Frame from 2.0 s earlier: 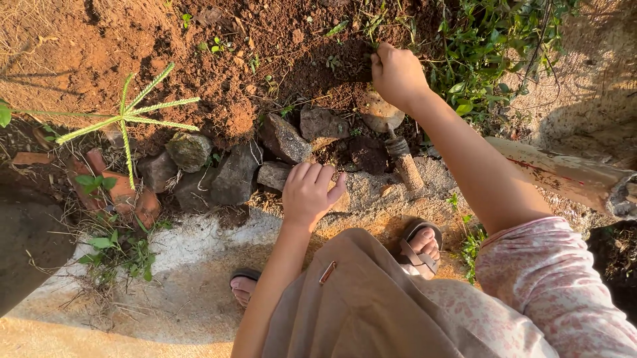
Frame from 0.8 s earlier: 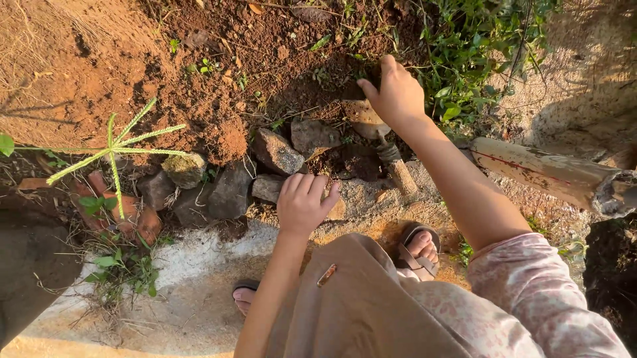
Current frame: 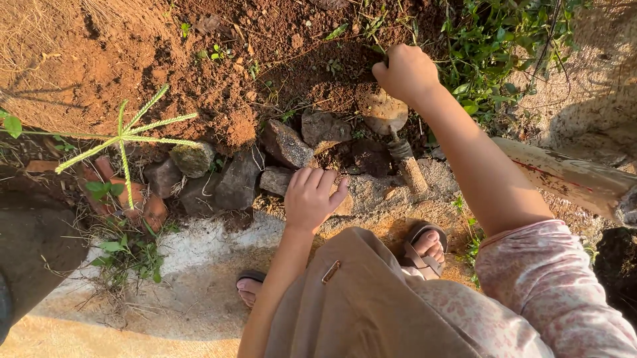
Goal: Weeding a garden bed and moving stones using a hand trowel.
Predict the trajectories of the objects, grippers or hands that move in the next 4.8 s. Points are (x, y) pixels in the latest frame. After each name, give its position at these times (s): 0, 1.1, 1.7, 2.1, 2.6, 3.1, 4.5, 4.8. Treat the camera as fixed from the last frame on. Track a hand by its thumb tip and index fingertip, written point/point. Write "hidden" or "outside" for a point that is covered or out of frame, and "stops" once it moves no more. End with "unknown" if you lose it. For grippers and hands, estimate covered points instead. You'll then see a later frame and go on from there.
small weed with pale stem: (381, 52) (339, 104) (499, 265) hidden hidden hidden hidden hidden
right hand: (380, 67)/(398, 75) (341, 111)/(348, 108) (481, 267)/(516, 278) (435, 63)/(446, 18) (440, 53)/(458, 39) (454, 47)/(463, 35) (440, 50)/(448, 46) (440, 47)/(458, 35)

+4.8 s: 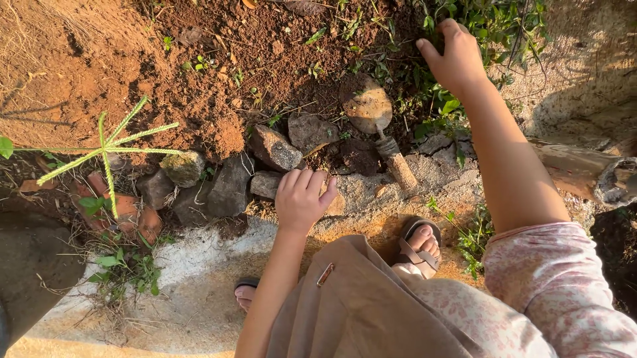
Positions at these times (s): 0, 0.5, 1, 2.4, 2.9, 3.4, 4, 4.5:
leafy weed sprig: hidden hidden (485, 27) (524, 31) outside hidden outside (568, 343)
left hand: (333, 177)/(322, 178) (333, 176)/(321, 178) (334, 176)/(321, 177) (333, 177)/(322, 179) (337, 186)/(327, 185) (287, 171)/(291, 156) (354, 198)/(360, 188) (332, 204)/(340, 184)
right hand: (422, 41)/(440, 28) (425, 33)/(434, 30) (432, 9)/(454, 4) outside unknown

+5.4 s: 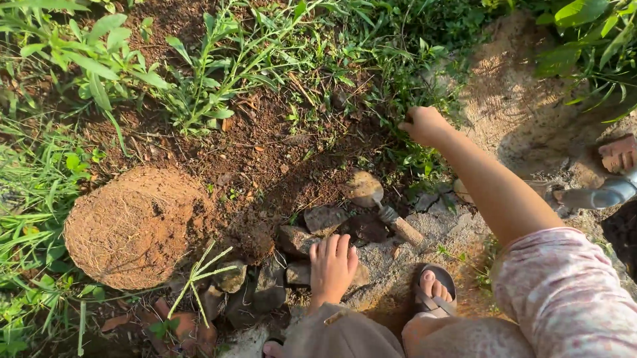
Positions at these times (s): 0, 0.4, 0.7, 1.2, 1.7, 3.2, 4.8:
small bunch of green weeds: (406, 117) (409, 112) (389, 83) (402, 85) (411, 96) (401, 133) hidden
right hand: (399, 128)/(410, 124) (403, 119)/(414, 115) (385, 99)/(392, 88) (409, 103)/(407, 95) (410, 125)/(417, 94) (397, 133)/(406, 146) unknown

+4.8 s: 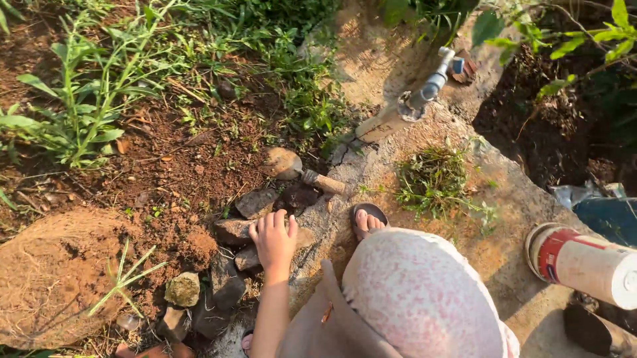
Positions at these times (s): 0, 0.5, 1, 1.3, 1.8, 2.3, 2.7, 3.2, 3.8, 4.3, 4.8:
hand trowel with wooden handle: (303, 174) (303, 174) (303, 174) (303, 174) (303, 174) (311, 174) (291, 159) (256, 175) (234, 193) (243, 124) (224, 96)
left hand: (293, 220)/(284, 215) (294, 224)/(287, 219) (299, 220)/(291, 217) (302, 219)/(295, 217) (306, 220)/(294, 220) (307, 220)/(294, 217) (309, 219)/(295, 217) (307, 221)/(292, 217) (306, 220)/(291, 220) (309, 220)/(294, 218) (311, 219)/(296, 217)

